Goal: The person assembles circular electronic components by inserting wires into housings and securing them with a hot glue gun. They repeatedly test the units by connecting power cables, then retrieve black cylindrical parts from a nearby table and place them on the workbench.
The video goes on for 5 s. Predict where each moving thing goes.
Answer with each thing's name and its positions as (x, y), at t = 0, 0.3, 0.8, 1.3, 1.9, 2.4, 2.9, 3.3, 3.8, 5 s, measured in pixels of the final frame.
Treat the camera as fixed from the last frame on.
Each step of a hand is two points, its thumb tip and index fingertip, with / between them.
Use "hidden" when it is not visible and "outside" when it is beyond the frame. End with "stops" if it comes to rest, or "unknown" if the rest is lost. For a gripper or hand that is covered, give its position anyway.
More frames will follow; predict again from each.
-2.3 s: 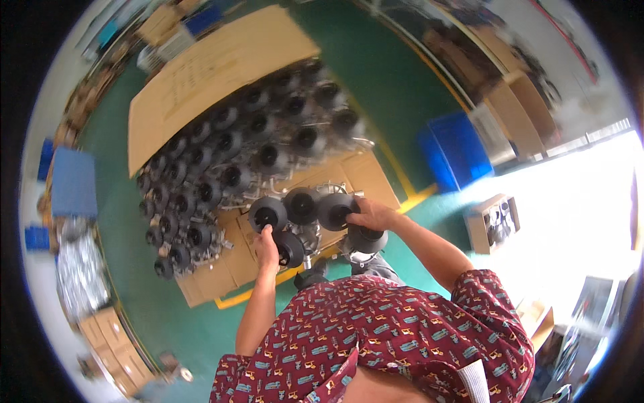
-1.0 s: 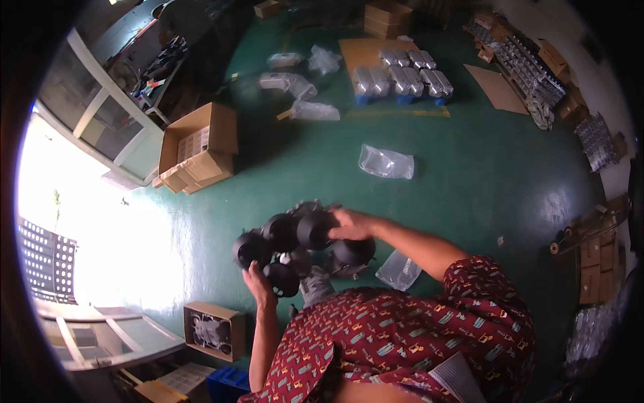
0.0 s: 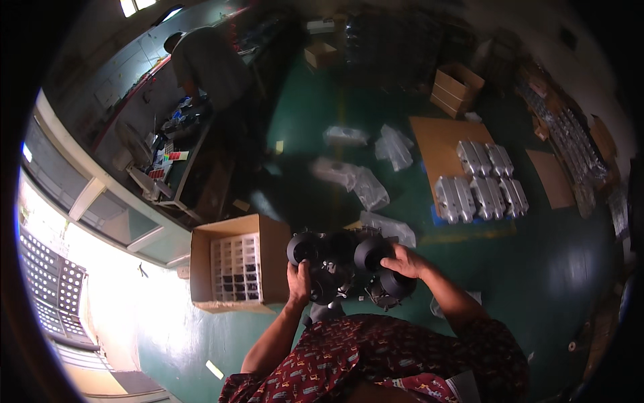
black cylindrical housing with metal base: (305, 250) (300, 177) (300, 102) (305, 66) (302, 47) (283, 43) (283, 36) (279, 34) (274, 36) (264, 36)
black cylindrical housing with metal base: (322, 285) (308, 206) (302, 119) (305, 77) (300, 54) (286, 48) (284, 39) (283, 36) (280, 36) (270, 36)
black cylindrical housing with metal base: (340, 248) (325, 171) (318, 98) (315, 62) (310, 44) (292, 37) (289, 31) (285, 29) (280, 30) (270, 34)
black cylindrical housing with metal base: (373, 256) (354, 184) (339, 111) (329, 71) (323, 51) (301, 39) (297, 33) (293, 30) (287, 31) (278, 36)
black cylindrical housing with metal base: (396, 283) (373, 207) (349, 125) (332, 79) (324, 56) (305, 41) (301, 34) (298, 30) (293, 29) (285, 35)
left hand: (306, 257)/(306, 254) (297, 183)/(298, 183) (299, 103)/(300, 106) (301, 67)/(303, 70) (299, 47)/(301, 50) (283, 43)/(284, 45) (282, 36)/(282, 38) (279, 34)/(278, 36) (275, 35)/(273, 38) (266, 35)/(262, 38)
right hand: (383, 259)/(378, 246) (360, 188)/(359, 179) (343, 112)/(346, 112) (329, 71)/(334, 72) (323, 51)/(326, 52) (302, 38)/(303, 39) (298, 32)/(299, 33) (295, 29)/(294, 30) (289, 29)/(288, 31) (281, 35)/(280, 37)

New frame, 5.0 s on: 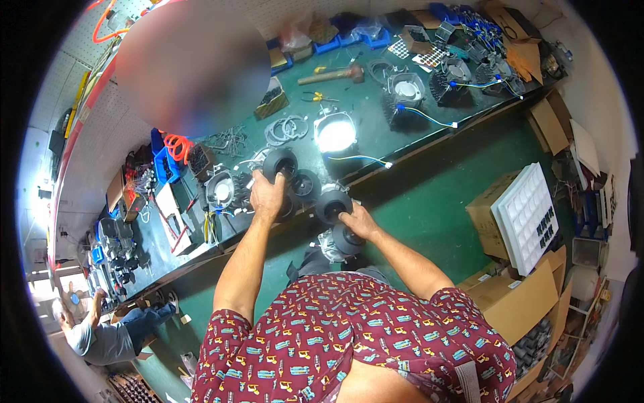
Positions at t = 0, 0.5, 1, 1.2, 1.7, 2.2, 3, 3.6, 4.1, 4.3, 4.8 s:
black cylindrical housing with metal base: (280, 165) (272, 146) (263, 135) (263, 133) (259, 123) (237, 96) (450, 181) (375, 140) stops
black cylindrical housing with metal base: (285, 205) (279, 184) (275, 170) (276, 164) (275, 155) (260, 131) (434, 221) (391, 162) (394, 175) (406, 179) (429, 132)
black cylindrical housing with metal base: (304, 185) (298, 171) (298, 171) (298, 171) (298, 171) (298, 171) (298, 171) (298, 171) (298, 171) (298, 171) hidden
black cylindrical housing with metal base: (333, 207) (327, 205) (325, 199) (324, 201) (322, 204) (335, 212) (452, 238) (485, 226) (491, 163) (489, 147) (490, 124)
black cylindrical housing with metal base: (347, 239) (339, 238) (335, 234) (333, 236) (332, 237) (350, 245) (447, 269) (481, 254) (495, 195) (495, 177) (501, 151)
left hand: (281, 174)/(260, 173) (276, 155)/(256, 155) (271, 143)/(251, 149) (273, 140)/(253, 146) (267, 127)/(249, 137) (244, 103)/(230, 110) (428, 181)/(421, 188) (363, 145)/(355, 160) (358, 164)/(364, 173) (372, 169)/(381, 177) (400, 135)/(403, 142)
right hand: (341, 216)/(340, 208) (336, 214)/(334, 204) (331, 210)/(331, 202) (330, 211)/(330, 204) (328, 213)/(329, 205) (343, 222)/(347, 209) (452, 249)/(455, 244) (485, 234)/(486, 233) (494, 172)/(493, 171) (493, 157)/(490, 154) (496, 132)/(493, 129)

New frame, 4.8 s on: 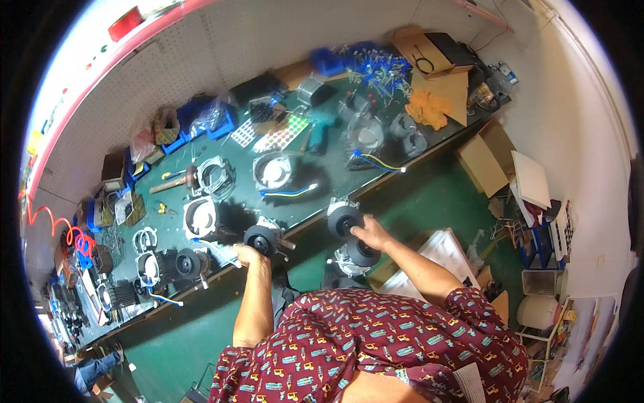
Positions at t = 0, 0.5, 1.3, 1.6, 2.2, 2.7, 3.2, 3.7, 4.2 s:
black cylindrical housing with metal base: (262, 240) (254, 223) (262, 215) stops
black cylindrical housing with metal base: (345, 221) (336, 200) (329, 184) stops
black cylindrical housing with metal base: (362, 251) (353, 227) (357, 216) (368, 207) (377, 159) (341, 159) (357, 129) (356, 130) (350, 139)
left hand: (234, 244)/(247, 244) (231, 229)/(236, 234) (277, 238)/(279, 242) (304, 250)/(302, 254) (367, 163)/(349, 146) (338, 160)/(326, 148) (353, 127)/(348, 124) (351, 127)/(346, 124) (337, 145)/(333, 145)
right hand: (354, 230)/(358, 220) (341, 207)/(345, 203) (339, 194)/(345, 186) (352, 187)/(352, 188) (366, 118)/(364, 126) (388, 150)/(385, 154) (383, 156)/(381, 159) (382, 159)/(380, 160) (373, 161)/(375, 157)

